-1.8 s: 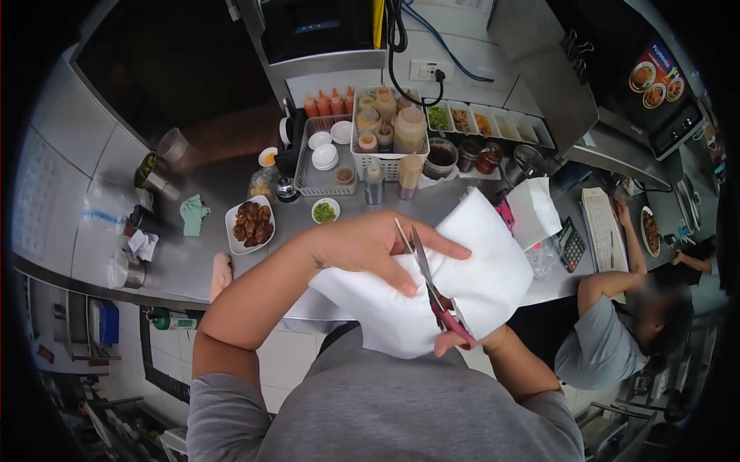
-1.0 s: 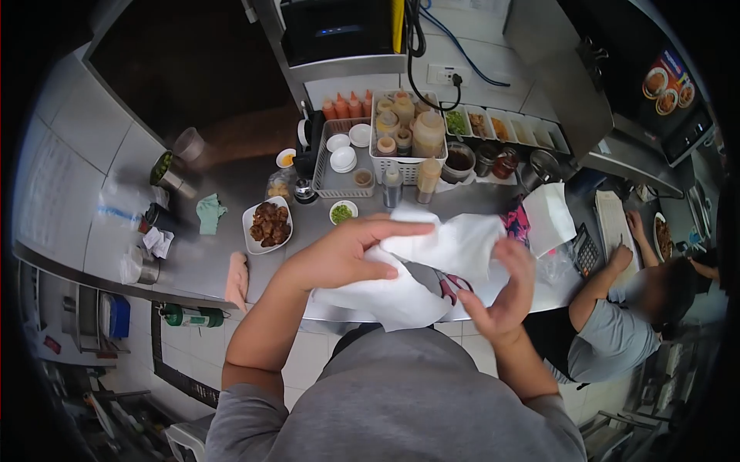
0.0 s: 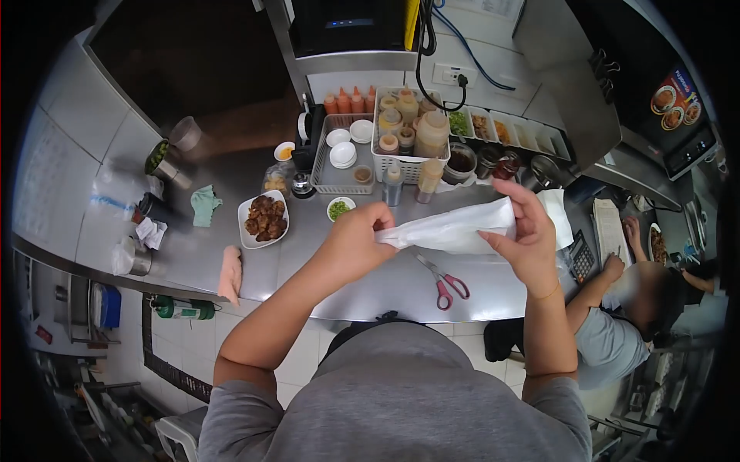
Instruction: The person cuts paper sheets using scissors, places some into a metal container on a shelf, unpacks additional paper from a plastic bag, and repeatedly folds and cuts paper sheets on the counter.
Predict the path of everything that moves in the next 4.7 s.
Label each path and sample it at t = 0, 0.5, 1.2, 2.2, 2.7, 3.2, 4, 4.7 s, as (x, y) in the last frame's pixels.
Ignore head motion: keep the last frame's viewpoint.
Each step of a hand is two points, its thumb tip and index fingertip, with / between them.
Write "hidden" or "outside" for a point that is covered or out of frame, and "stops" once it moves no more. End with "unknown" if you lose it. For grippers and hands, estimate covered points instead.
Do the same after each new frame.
stack of cut white paper towels: (451, 229) (440, 248) (427, 240) (441, 249) (440, 287) (469, 231) stops
left hand: (394, 250)/(390, 230) (402, 229)/(414, 218) (378, 204)/(392, 203) (423, 244)/(422, 227) (442, 279)/(443, 267) (361, 240)/(357, 224) (263, 176)/(257, 175) (273, 190)/(271, 190)
right hand: (482, 236)/(494, 183) (433, 299)/(422, 284) (439, 303)/(426, 291) (421, 302)/(417, 270) (509, 254)/(462, 264) (492, 253)/(501, 247) (346, 235)/(346, 224) (298, 189)/(306, 168)

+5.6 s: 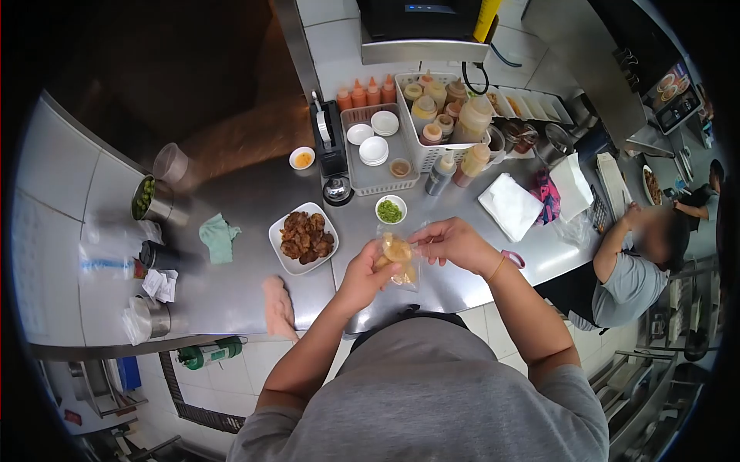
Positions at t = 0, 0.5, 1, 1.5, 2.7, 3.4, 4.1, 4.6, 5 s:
small clear bag of snacks: (398, 258) (399, 256) (396, 273) (395, 283) (300, 192) stops
small yellow snack piece: hidden (403, 243) (417, 243) (412, 242) (446, 282) (445, 297) (423, 359) outside hidden
left hand: (397, 264)/(394, 244) (399, 263)/(396, 246) (392, 276)/(397, 257) (389, 267)/(397, 255) (434, 289)/(441, 272) (442, 308)/(444, 289) (427, 365)/(419, 361) outside unknown
right hand: (418, 251)/(413, 244) (413, 248)/(417, 238) (429, 246)/(422, 235) (421, 239)/(415, 228) (449, 274)/(442, 268) (450, 299)/(446, 286) (440, 351)/(433, 348) outside unknown

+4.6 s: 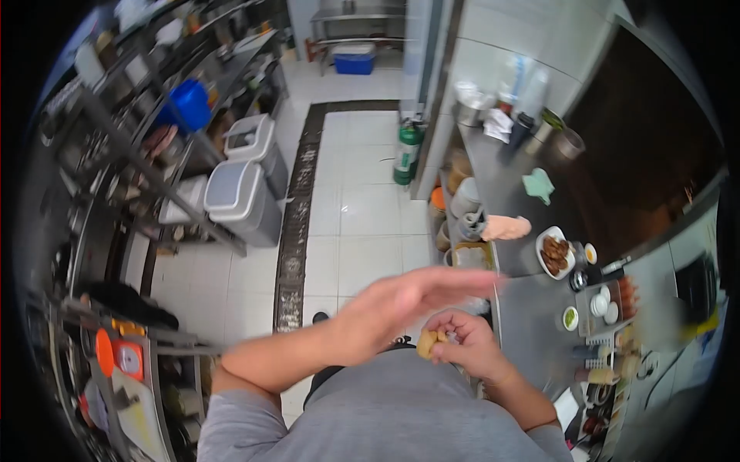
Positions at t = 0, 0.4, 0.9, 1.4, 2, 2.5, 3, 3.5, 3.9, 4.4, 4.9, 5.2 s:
peach wiping cloth: (505, 228) (505, 228) (505, 228) (505, 228) (505, 228) (505, 228) (505, 228) (494, 275) (520, 350) (543, 363) (509, 347) (538, 361)
small white bowl of chopped greens: (570, 318) (570, 318) (570, 318) (570, 318) (570, 318) (570, 318) (570, 318) (570, 318) (570, 318) (566, 309) (567, 298) (557, 298)
left hand: (419, 285)/(489, 275) (87, 163)/(104, 128) (130, 103)/(153, 79) (241, 143)/(249, 142) (226, 140)/(236, 152) (273, 163)/(276, 163) (382, 213)/(395, 211) (497, 274)/(503, 278) (566, 331)/(582, 323) (565, 316)/(578, 304) (565, 305)/(578, 292) (555, 306)/(569, 292)
right hand: (432, 348)/(426, 327) (140, 317)/(110, 296) (130, 156)/(113, 141) (242, 144)/(245, 139) (308, 152)/(315, 154) (307, 231)/(314, 239) (333, 344)/(330, 343) (468, 308)/(465, 310) (525, 340)/(540, 351) (559, 356)/(573, 352) (509, 327)/(518, 311) (548, 356)/(561, 344)

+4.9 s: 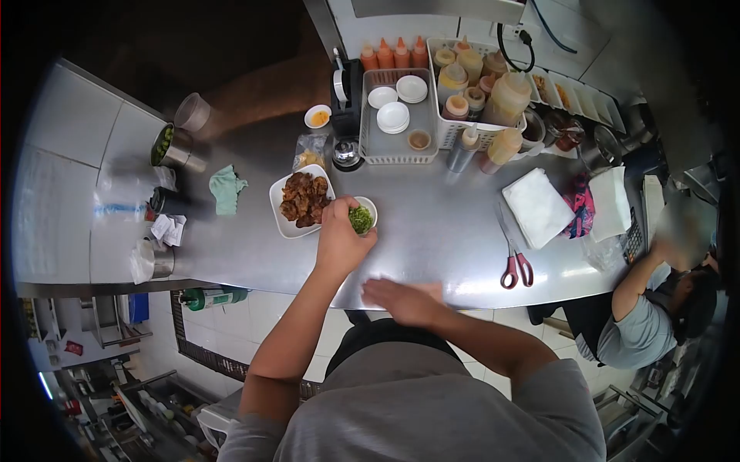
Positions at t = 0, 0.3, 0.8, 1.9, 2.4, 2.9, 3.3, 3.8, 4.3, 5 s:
pink-handled scissors: (512, 253) (512, 253) (512, 253) (512, 253) (512, 253) (512, 253) (512, 253) (512, 253) (512, 253) (519, 268)
peach wiping cloth: (416, 293) (443, 276) (366, 200) (429, 270) (443, 264) (403, 265) (393, 273) (367, 275) (359, 265) (359, 262)
small white bowl of chopped greens: (361, 216) (357, 233) (321, 273) (376, 192) stops
left hand: (369, 231)/(352, 206) (368, 248)/(350, 222) (331, 286)/(313, 263) (419, 289)/(427, 255) (453, 278)/(464, 259) (405, 273)/(418, 258) (395, 283)/(405, 265) (370, 287)/(379, 267) (399, 284)/(401, 253) (443, 267)/(445, 241)
right hand: (387, 307)/(367, 295) (438, 275)/(428, 248) (365, 193)/(356, 170) (441, 273)/(447, 246) unknown

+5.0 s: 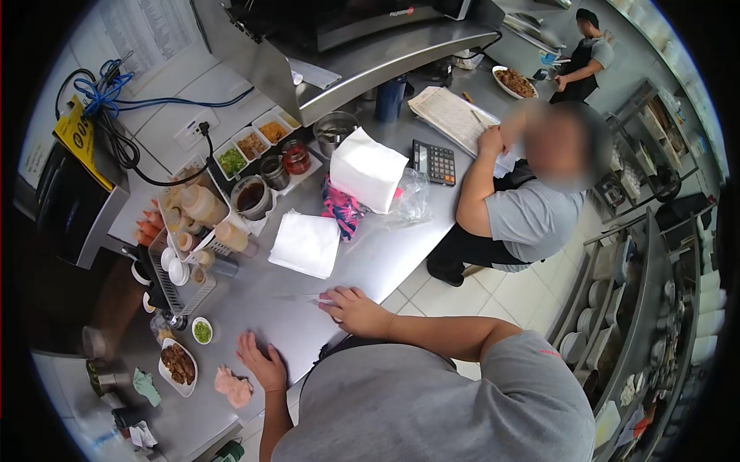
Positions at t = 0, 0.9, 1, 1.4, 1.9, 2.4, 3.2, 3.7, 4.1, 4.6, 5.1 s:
pink-handled scissors: (327, 301) (384, 266) (376, 262) (372, 268) stops
stack of cut white paper towels: (305, 244) (299, 246) (299, 244) (292, 232) stops
white paper towel sheet: hidden hidden hidden hidden (362, 164) (359, 169) (219, 357) (253, 335) (263, 332) stops
white paper towel sheet: hidden hidden hidden hidden hidden hidden hidden hidden hidden (346, 178) (242, 271)
left hand: (270, 349)/(251, 334) (312, 276)/(308, 247) (324, 272)/(321, 245) (302, 261)/(290, 240) (290, 304)/(277, 278) (279, 322)/(264, 301) (195, 348)/(229, 334) (239, 346)/(243, 342) (241, 345)/(222, 334) unknown
right hand: (342, 321)/(324, 307) (391, 301)/(392, 279) (377, 297)/(380, 276) (394, 236)/(400, 218) (360, 169)/(365, 166) (364, 165)/(364, 166) (225, 344)/(227, 349) (276, 301)/(279, 306) (318, 232)/(322, 228) (354, 167)/(359, 166) (265, 253)/(263, 255)

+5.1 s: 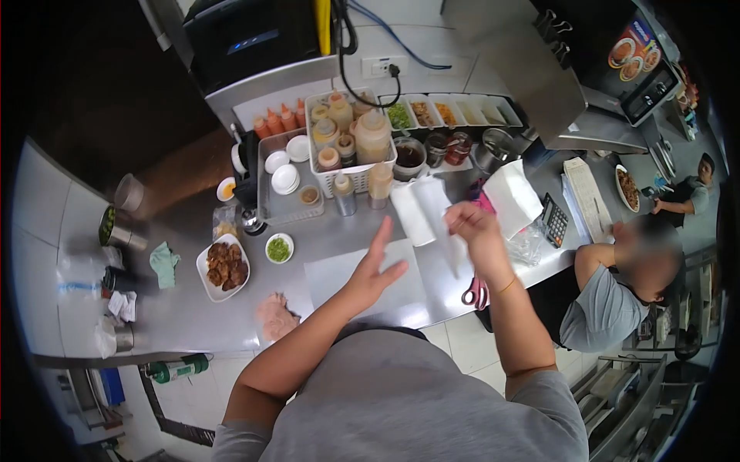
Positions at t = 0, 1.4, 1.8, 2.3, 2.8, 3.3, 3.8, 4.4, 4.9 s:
white paper towel sheet: (439, 225) (361, 282) (359, 282) (360, 282) (360, 282) (360, 282) (360, 282) hidden hidden
white paper towel sheet: hidden hidden hidden (510, 195) (505, 194) (400, 246) (363, 282) stops
left hand: (402, 259)/(395, 227) (322, 287)/(314, 287) (320, 288)/(310, 287) (368, 298)/(365, 266) unknown
right hand: (448, 220)/(445, 220) (415, 263)/(420, 249) (413, 265)/(418, 251) (484, 191)/(496, 176) (512, 189)/(515, 188) (409, 243)/(405, 245) (393, 260)/(390, 267) (416, 266)/(420, 257) (416, 268)/(419, 259)

